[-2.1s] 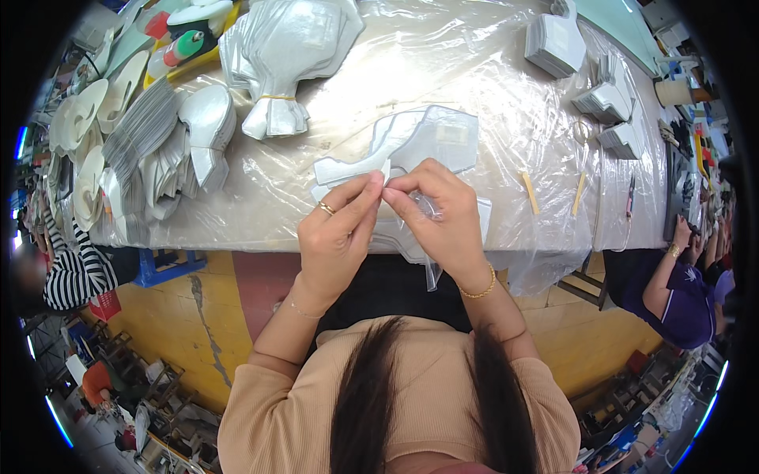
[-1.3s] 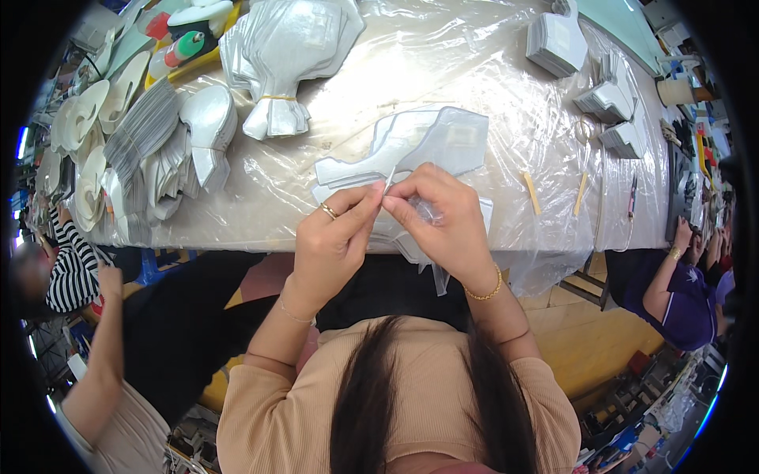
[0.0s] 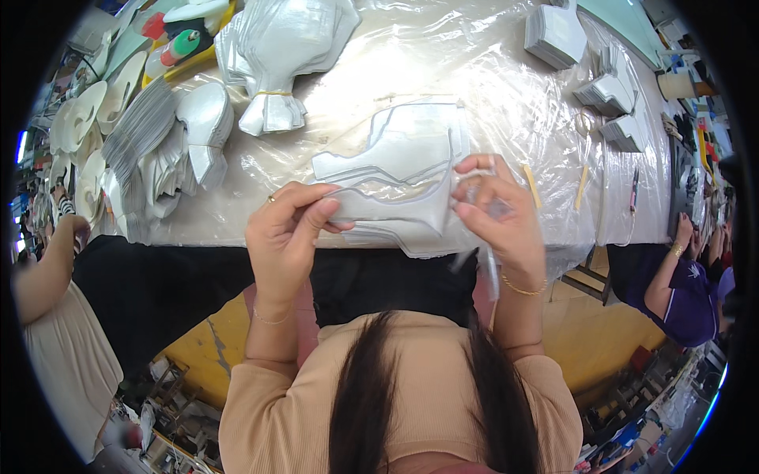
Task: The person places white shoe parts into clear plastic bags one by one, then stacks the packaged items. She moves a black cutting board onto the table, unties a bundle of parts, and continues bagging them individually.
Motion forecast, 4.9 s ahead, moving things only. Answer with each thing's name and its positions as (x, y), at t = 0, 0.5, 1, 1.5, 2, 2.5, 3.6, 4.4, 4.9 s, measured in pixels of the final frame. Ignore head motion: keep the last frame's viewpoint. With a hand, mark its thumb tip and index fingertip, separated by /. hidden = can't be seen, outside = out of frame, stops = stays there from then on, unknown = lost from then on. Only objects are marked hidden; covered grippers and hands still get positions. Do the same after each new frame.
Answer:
white shoe part: (409, 210) (426, 220) (442, 214) (409, 227) (409, 227) (409, 227) (409, 227) hidden hidden
white shoe part: (407, 142) (407, 142) (407, 142) (407, 142) (412, 145) (438, 131) (408, 195) (443, 202) (437, 218)
bunch of clear plastic film: (486, 231) (480, 251) (531, 249) (569, 231) (453, 235) (423, 226) (458, 240) (482, 243) (615, 252)
left hand: (331, 203)/(334, 189) (367, 233)/(361, 201) (416, 272)/(435, 229) (353, 176)/(337, 142) (340, 171)/(326, 153) (369, 194)/(375, 163) (351, 205)/(356, 189) (421, 265)/(434, 227) (422, 258)/(434, 227)
right hand: (457, 207)/(476, 217) (459, 230)/(472, 238) (540, 219)/(549, 228) (597, 188)/(598, 192) (418, 193)/(420, 178) (382, 189)/(387, 181) (417, 208)/(438, 212) (467, 220)/(477, 232) (648, 230)/(641, 232)

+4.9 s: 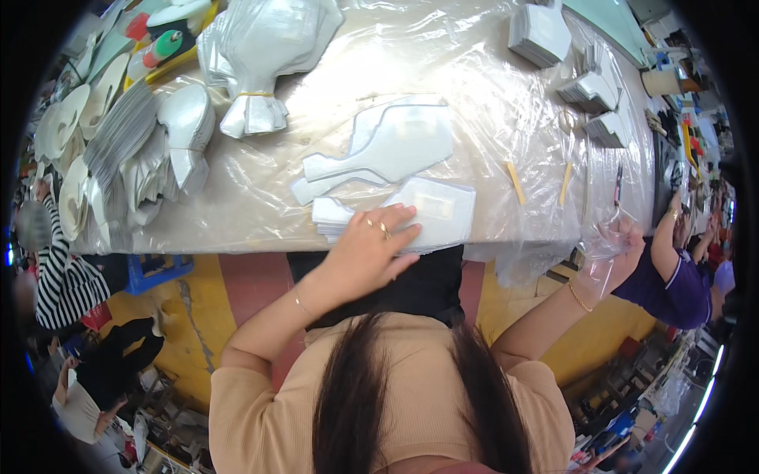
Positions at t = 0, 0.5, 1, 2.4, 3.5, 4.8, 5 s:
white shoe part: (401, 142) (403, 145) (430, 130) (412, 172) (395, 222) (432, 216) (433, 214)
bunch of clear plastic film: (601, 246) (480, 220) (423, 183) (449, 220) (437, 258) (537, 242) (601, 250)
left hand: (407, 258)/(418, 227) (331, 172)/(314, 149) (373, 186)/(375, 153) (351, 194)/(359, 180) (319, 213)/(319, 207) (395, 272)/(422, 229) (404, 267)/(422, 222)
right hand: (633, 223)/(626, 226) (465, 180)/(472, 174) (383, 168)/(387, 166) (410, 205)/(434, 205) (399, 235)/(428, 225) (558, 221)/(567, 233) (619, 221)/(625, 231)

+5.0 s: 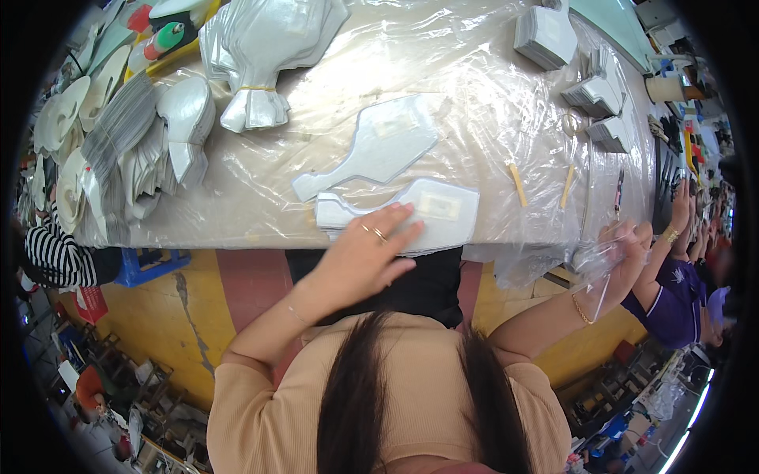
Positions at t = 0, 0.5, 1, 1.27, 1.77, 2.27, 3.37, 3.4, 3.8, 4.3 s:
white shoe part: (388, 142) (388, 136) (424, 143) (424, 136) (424, 131) (435, 146) (418, 166) (422, 163) (433, 180) (419, 243)
bunch of clear plastic film: (601, 255) (494, 237) (407, 239) (407, 238) (414, 246) (410, 241) (460, 220) (461, 219) (478, 221) (493, 271)
left hand: (403, 266)/(423, 222) (310, 180)/(293, 162) (356, 199)/(359, 165) (361, 198)/(372, 164) (358, 205)/(366, 181) (368, 213)/(382, 171) (388, 214)/(397, 195) (390, 217)/(399, 197) (372, 210)/(377, 190) (329, 215)/(334, 208)
right hand: (620, 226)/(626, 237) (455, 213)/(462, 201) (373, 200)/(377, 188) (376, 198)/(384, 188) (386, 211)/(388, 204) (385, 208)/(390, 200) (416, 207)/(444, 186) (418, 208)/(446, 189) (442, 202)/(468, 209) (492, 260)/(508, 268)

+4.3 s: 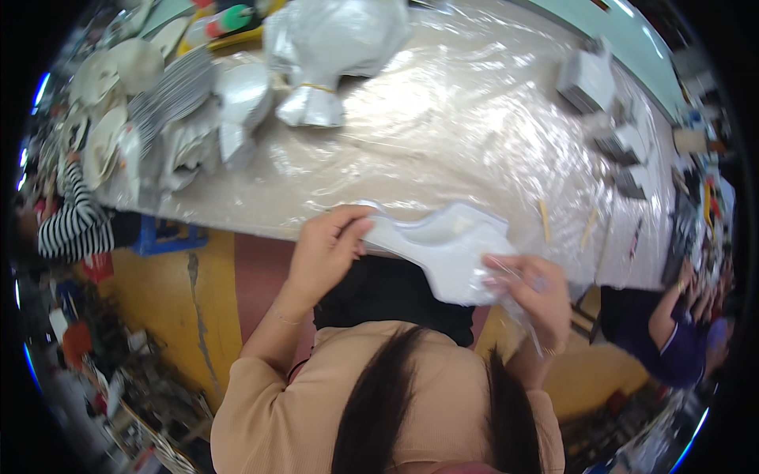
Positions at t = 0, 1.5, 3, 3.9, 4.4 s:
white shoe part: (448, 261) (448, 234) hidden hidden hidden
thin stack of white shoe parts: (448, 228) (448, 228) (468, 209) (516, 168) (638, 179)
bunch of clear plastic film: (512, 296) (559, 297) hidden hidden hidden
left hand: (368, 220)/(373, 215) (407, 258)/(441, 234) (427, 223)/(467, 178) (401, 104)/(393, 52) (571, 50)/(547, 64)
right hand: (512, 286)/(526, 296) (574, 299)/(579, 295) (492, 238)/(555, 184) (534, 207)/(553, 191) (627, 203)/(630, 191)

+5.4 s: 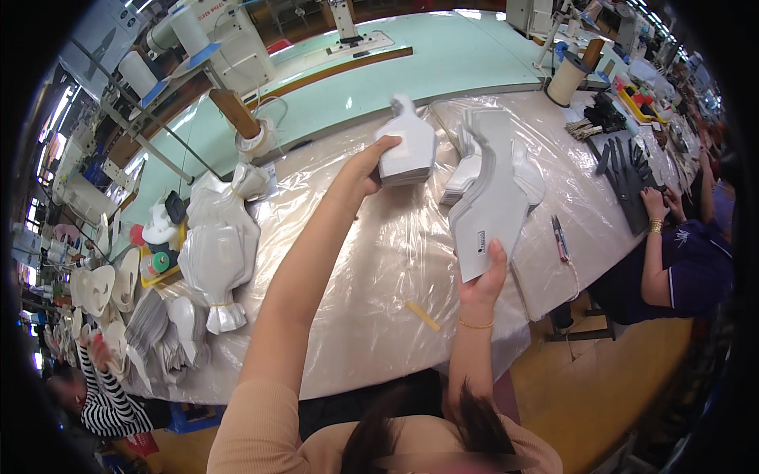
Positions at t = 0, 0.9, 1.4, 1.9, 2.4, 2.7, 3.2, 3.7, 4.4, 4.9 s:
thin stack of white shoe parts: (490, 207) (383, 227) (374, 239) (374, 272) (327, 254) (303, 275) (320, 259) (316, 254) (320, 254) (310, 279)
thick stack of white shoe parts: (406, 149) (216, 314) (191, 338) (202, 329) (229, 319) (237, 325) (254, 319) (254, 323) (254, 316) (242, 313)
left hand: (400, 136)/(399, 142) (241, 301)/(271, 292) (219, 320)/(226, 305) (223, 313)/(233, 297) (232, 312)/(259, 285) (240, 321)/(266, 298) (256, 314)/(295, 300) (256, 318)/(296, 306) (255, 320)/(296, 307) (243, 322)/(281, 307)
right hand: (497, 240)/(491, 220) (381, 283)/(399, 263) (357, 314)/(383, 282) (378, 300)/(384, 280) (333, 313)/(343, 289) (306, 325)/(309, 287) (307, 338)/(304, 335) (304, 353)/(308, 349) (305, 352)/(302, 345) (502, 348)/(515, 324)

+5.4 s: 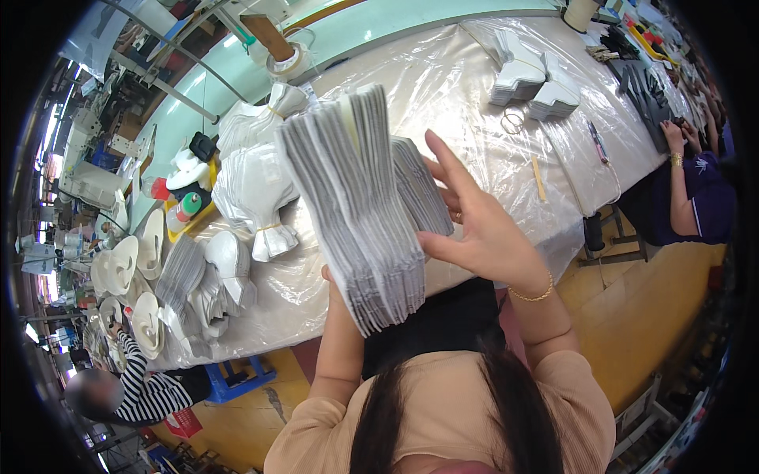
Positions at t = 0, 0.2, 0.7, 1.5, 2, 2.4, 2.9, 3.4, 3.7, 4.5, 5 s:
thin stack of white shoe parts: (421, 184) (431, 186) (427, 166) (426, 154) (437, 160) (414, 165) (375, 83) (388, 104) (378, 106) (377, 117) (386, 113)
thick stack of white shoe parts: (362, 219) (379, 209) (374, 191) (364, 196) (382, 185) (369, 192) (375, 117) (385, 130) (378, 135) (378, 142) (386, 136)
left hand: (324, 250)/(365, 203) (344, 235)/(381, 207) (344, 237)/(384, 188) (335, 251)/(373, 188) (353, 237)/(391, 194) (345, 249)/(372, 188) (348, 164)/(332, 106) (368, 172)/(356, 94) (372, 172)/(356, 95) (366, 173)/(356, 104) (367, 164)/(352, 111)
right hand: (416, 236)/(434, 138) (423, 214)/(435, 142) (430, 200)/(440, 145) (449, 192)/(464, 149) (445, 206)/(455, 157) (427, 229)/(427, 175) (497, 162)/(488, 145) (406, 165)/(400, 90) (416, 165)/(381, 99) (421, 158)/(395, 107) (411, 123)/(407, 69)

